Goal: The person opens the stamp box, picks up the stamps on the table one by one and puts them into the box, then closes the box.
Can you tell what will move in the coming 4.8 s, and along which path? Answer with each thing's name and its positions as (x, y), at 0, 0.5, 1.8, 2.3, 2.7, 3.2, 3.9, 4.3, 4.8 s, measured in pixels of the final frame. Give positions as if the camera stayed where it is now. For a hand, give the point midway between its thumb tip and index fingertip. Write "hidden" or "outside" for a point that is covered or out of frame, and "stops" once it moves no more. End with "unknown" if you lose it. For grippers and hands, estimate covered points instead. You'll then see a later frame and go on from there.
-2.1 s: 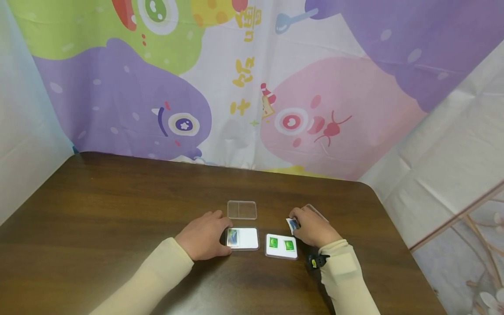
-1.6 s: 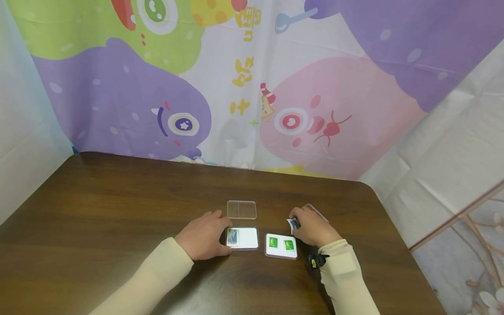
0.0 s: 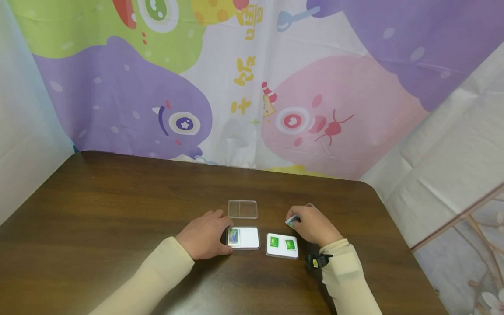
blue-green picture stamp: (292, 220) (291, 220) (290, 217) (291, 216) (289, 214) (289, 214) (284, 214) (272, 217) (251, 234)
right hand: (287, 219) (287, 215) (285, 216) (286, 216) (284, 215) (283, 214) (278, 212) (266, 216) (247, 226)

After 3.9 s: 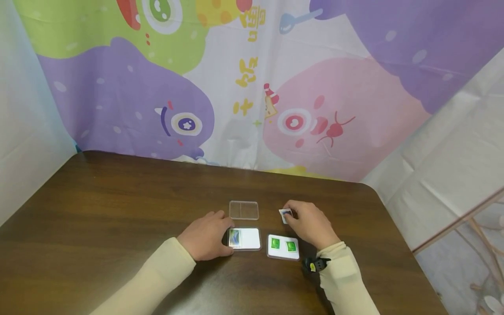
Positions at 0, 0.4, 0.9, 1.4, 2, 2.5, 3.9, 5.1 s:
blue-green picture stamp: (285, 215) (273, 218) (252, 235) (253, 236) (254, 238) (252, 238) stops
right hand: (279, 213) (267, 217) (248, 227) (249, 228) (251, 228) (251, 239) (265, 234) (278, 237)

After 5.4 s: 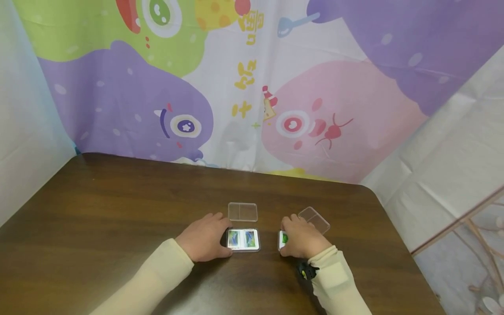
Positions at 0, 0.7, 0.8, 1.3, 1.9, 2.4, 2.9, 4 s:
white stamp box with green stamps: (288, 242) (288, 242) (288, 242) (309, 240) stops
right hand: (278, 238) (280, 237) (280, 237) (273, 235) (275, 235) (271, 235) (271, 235) (257, 221)

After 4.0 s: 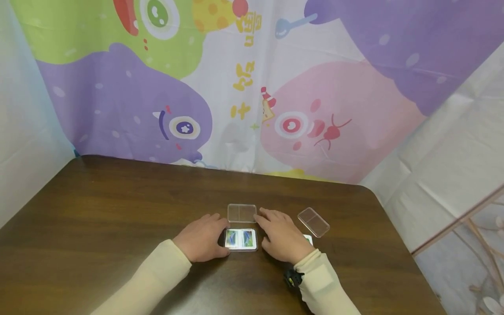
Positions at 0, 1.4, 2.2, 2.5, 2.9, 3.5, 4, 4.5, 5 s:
clear plastic lid: (242, 213) (258, 221) (258, 222) (259, 222) (259, 222) (259, 222) (260, 221) (265, 217) (259, 218)
right hand: (256, 222) (261, 226) (260, 227) (260, 227) (260, 226) (260, 226) (261, 224) (268, 217) (261, 218)

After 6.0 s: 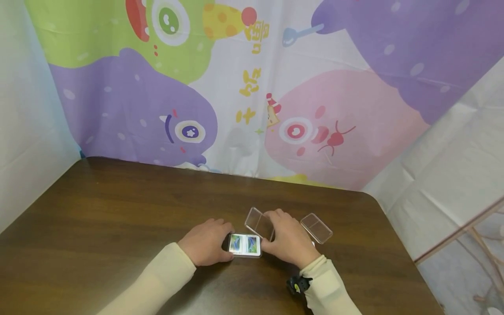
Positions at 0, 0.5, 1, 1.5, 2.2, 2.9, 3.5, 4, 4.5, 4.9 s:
clear plastic lid: (260, 225) (252, 235) (248, 240) (245, 241) stops
right hand: (260, 224) (255, 235) (250, 237) (249, 238) (249, 239) (249, 238) (249, 239) (253, 233) (256, 229) (255, 230)

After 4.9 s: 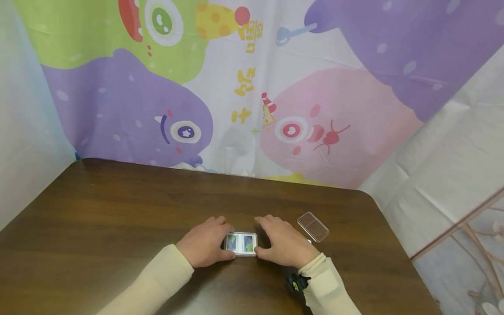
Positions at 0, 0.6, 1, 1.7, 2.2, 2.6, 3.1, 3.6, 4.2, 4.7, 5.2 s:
blue-green picture stamp: (249, 243) (242, 240) (236, 232) (228, 223) (229, 223) (229, 223) (229, 223) (229, 223) (229, 223) (227, 223) hidden
white stamp box with blue picture stamps: (241, 244) (235, 240) (229, 233) (222, 225) (222, 224) (222, 224) (222, 224) (222, 224) (223, 224) (222, 224) (220, 220)
white stamp box with green stamps: (308, 242) (308, 242) (308, 242) (308, 242) (308, 242) (308, 242) (294, 249) (274, 245) (271, 248) (271, 246) (267, 243)
clear plastic lid: (241, 243) (235, 240) (229, 232) (222, 224) (222, 224) (222, 224) (222, 224) (222, 224) (223, 223) (222, 223) (220, 219)
left hand: (233, 240) (226, 237) (221, 230) (213, 221) (213, 219) (223, 219) (226, 226) (229, 231) (222, 224) (217, 222) (224, 220)
right hand: (252, 229) (257, 238) (256, 236) (256, 235) (257, 236) (270, 235) (285, 243) (260, 240) (272, 243) (270, 244) (264, 242)

